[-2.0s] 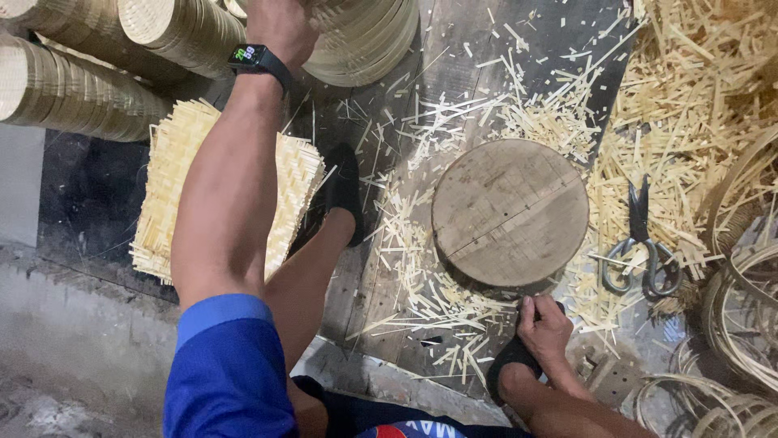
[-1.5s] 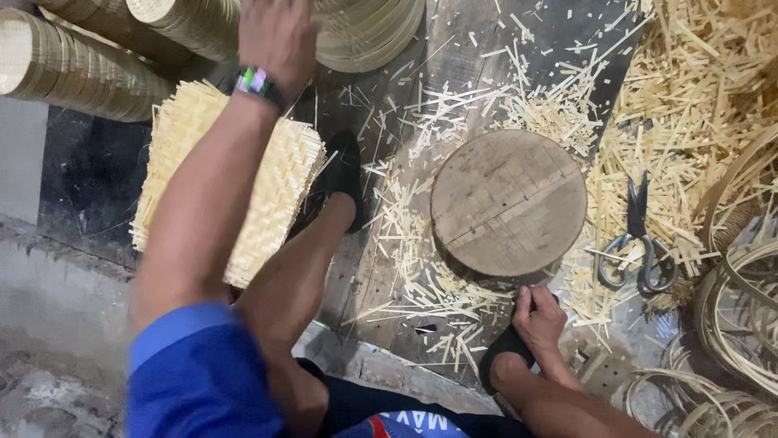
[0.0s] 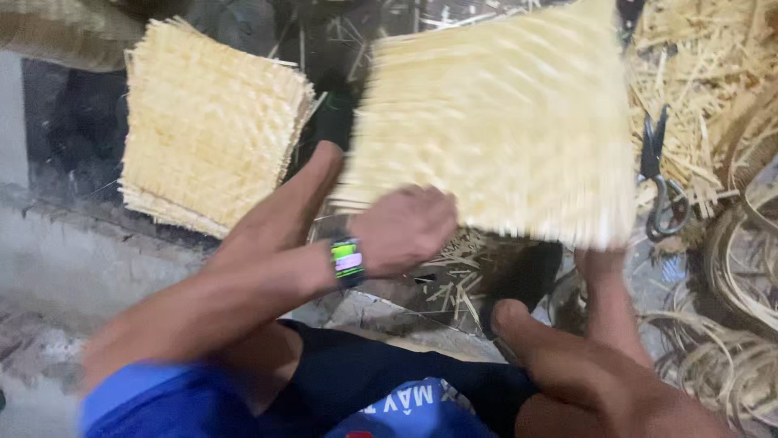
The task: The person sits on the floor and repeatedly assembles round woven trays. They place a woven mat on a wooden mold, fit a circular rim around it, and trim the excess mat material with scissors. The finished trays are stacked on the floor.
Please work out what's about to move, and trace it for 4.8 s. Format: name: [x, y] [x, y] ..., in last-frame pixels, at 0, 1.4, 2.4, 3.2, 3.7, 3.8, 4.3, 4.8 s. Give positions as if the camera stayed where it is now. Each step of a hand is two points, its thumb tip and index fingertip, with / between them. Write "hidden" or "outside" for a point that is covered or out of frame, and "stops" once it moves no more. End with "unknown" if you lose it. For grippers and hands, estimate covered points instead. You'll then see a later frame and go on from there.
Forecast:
woven bamboo mat: [492, 128] [573, 133] [492, 128] [530, 135] stops
bamboo rim hoop: hidden hidden outside [697, 162] [603, 125] [618, 86] [581, 122] [567, 128]
left hand: [431, 232]/[440, 216] [490, 179]/[483, 172] [426, 137]/[390, 110] [523, 25]/[560, 42] [453, 63]/[457, 105] [479, 94]/[480, 135] [436, 50]/[452, 55] [426, 67]/[432, 97]
right hand: [592, 205]/[581, 211] [511, 183]/[521, 154] outside outside outside outside/[765, 97] outside/[732, 120] [740, 128]/[696, 132]

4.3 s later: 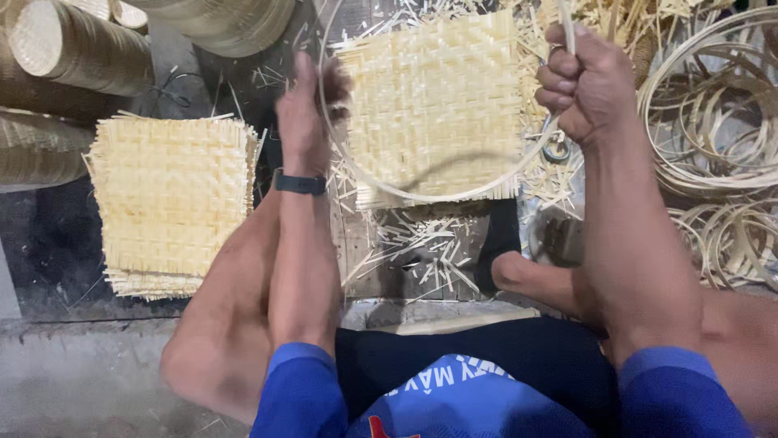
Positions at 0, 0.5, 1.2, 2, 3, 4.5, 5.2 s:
woven bamboo mat: [428, 109] [428, 109] [428, 109] [428, 109] [436, 94] [419, 109] [418, 136]
bamboo rim hoop: [444, 79] [446, 93] [425, 118] [427, 120] [439, 109] [419, 113] [429, 132]
left hand: [305, 60]/[323, 62] [317, 82]/[330, 105] [357, 130]/[349, 128] [356, 133]/[351, 128] unknown
right hand: [583, 22]/[553, 39] [566, 44]/[543, 60] [496, 111]/[500, 91] [495, 109]/[503, 102] [397, 186]/[393, 147] [441, 12]/[441, 14] [372, 56]/[391, 41]

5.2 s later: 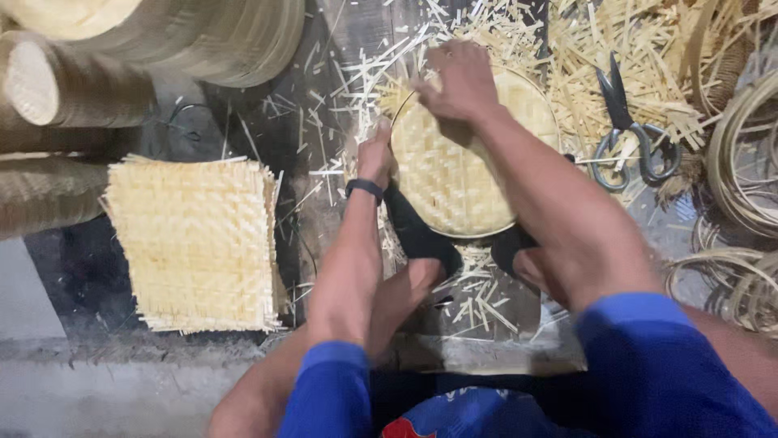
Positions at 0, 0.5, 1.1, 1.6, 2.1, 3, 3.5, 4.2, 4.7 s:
woven bamboo mat: [462, 158] [476, 135] [471, 117] [494, 79] [503, 81] [504, 74] [494, 71] [442, 73] [465, 67]
bamboo rim hoop: [474, 152] [476, 135] [470, 121] [489, 155] [495, 158] [476, 151] [474, 151] [480, 154] [477, 160]
round wooden mold: hidden hidden [469, 135] [486, 155] [495, 158] [475, 151] [474, 151] [480, 154] [477, 160]
large scissors: [626, 128] [626, 128] [626, 128] [626, 128] [626, 128] [614, 153] [569, 140] [587, 139] [554, 120]
left hand: [381, 128]/[386, 146] [367, 156]/[364, 154] [348, 142]/[366, 130] [434, 154]/[400, 145] [463, 182]/[450, 140] [505, 190]/[499, 136] [502, 194]/[506, 137] [485, 205]/[511, 164] [479, 209]/[502, 179]
right hand: [410, 84]/[432, 61] [663, 197]/[684, 173] [634, 93]/[588, 108] [551, 136]/[572, 108] [507, 159]/[509, 115] [601, 192]/[608, 170] [576, 166]/[595, 147] [596, 149]/[614, 133] [580, 135]/[590, 128]

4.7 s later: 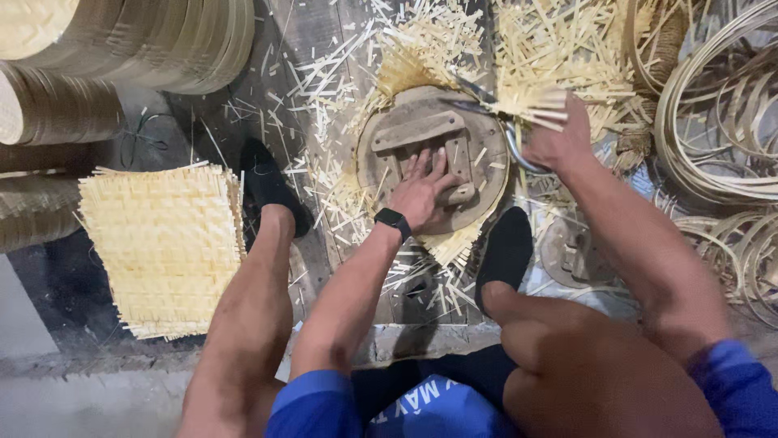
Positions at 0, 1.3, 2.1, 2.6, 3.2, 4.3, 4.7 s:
woven bamboo mat: [411, 75] [376, 112] [422, 89] [424, 87] [444, 92] [390, 97] [411, 95]
large scissors: [504, 119] [502, 123] [524, 135] [525, 149] [527, 129] [491, 122] [507, 128]
left hand: [440, 212]/[459, 181] [440, 214]/[458, 176] [475, 204]/[447, 150] [477, 204]/[449, 150] [460, 220]/[454, 161] [487, 189]/[438, 156] [473, 220]/[444, 169]
right hand: [531, 131]/[542, 124] [535, 136]/[540, 128] [542, 140]/[553, 130] [537, 169]/[555, 160] [544, 139]/[552, 128] [525, 129]/[534, 115] [536, 140]/[542, 126]

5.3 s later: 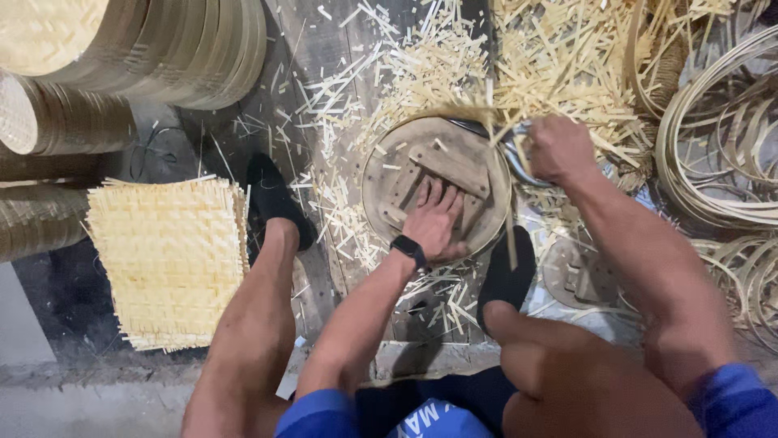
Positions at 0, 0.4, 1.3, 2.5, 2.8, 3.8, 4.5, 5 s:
bamboo rim hoop: [436, 190] [437, 185] [438, 192] [438, 188] [431, 193] [432, 192] [446, 175] [448, 172]
round wooden mold: [436, 190] [437, 185] [437, 184] [463, 179] [463, 177] [430, 193] [442, 194] [432, 233]
large scissors: [504, 136] [500, 134] [505, 137] [571, 146] [578, 169] stops
left hand: [459, 248]/[458, 191] [444, 254]/[461, 199] [475, 207]/[448, 155] [463, 147]/[450, 124] [481, 128]/[473, 126] [372, 153]/[365, 154] [406, 231]/[401, 238] [426, 224]/[418, 230]
right hand: [534, 143]/[546, 144] [536, 145]/[540, 128] [533, 146]/[548, 144] [580, 174]/[596, 158] [499, 185]/[503, 183] [498, 209]/[506, 207] [511, 200]/[516, 201] [456, 204]/[469, 172]

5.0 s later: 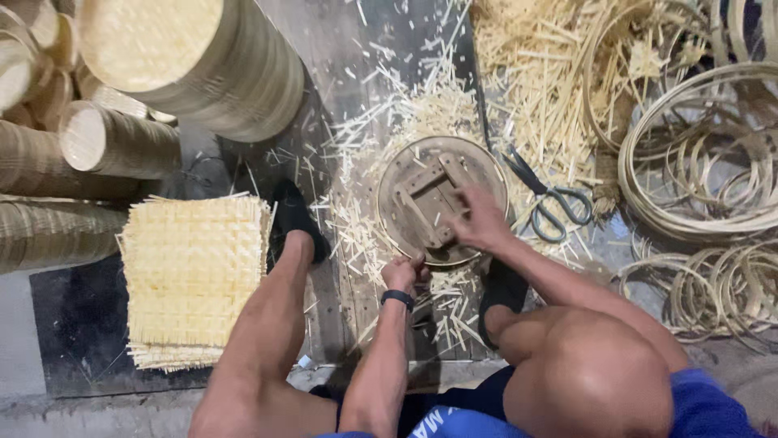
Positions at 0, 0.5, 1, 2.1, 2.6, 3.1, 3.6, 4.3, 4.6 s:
woven bamboo mat: hidden [400, 155] [422, 158] [431, 182] [445, 154] [431, 140] [430, 120] [125, 26] [129, 28]
bamboo rim hoop: [441, 201] [414, 160] [422, 158] [431, 182] [445, 154] [431, 140] [430, 120] [125, 26] [129, 28]
round wooden mold: [441, 201] [415, 187] [504, 245] hidden [462, 241] stops
left hand: [421, 254]/[415, 259] [404, 209]/[389, 198] [384, 183]/[376, 166] [504, 199]/[484, 176] [464, 237]/[473, 213] [452, 229]/[452, 202] [424, 199]/[429, 187] [146, 63]/[149, 39] [158, 70]/[161, 42]
right hand: [451, 221]/[460, 195] [434, 173]/[426, 162] [548, 192]/[518, 181] [500, 246]/[505, 244] [497, 244]/[499, 243] [503, 243]/[506, 242] [501, 239]/[501, 237] [492, 239]/[493, 235] [493, 238]/[493, 234]

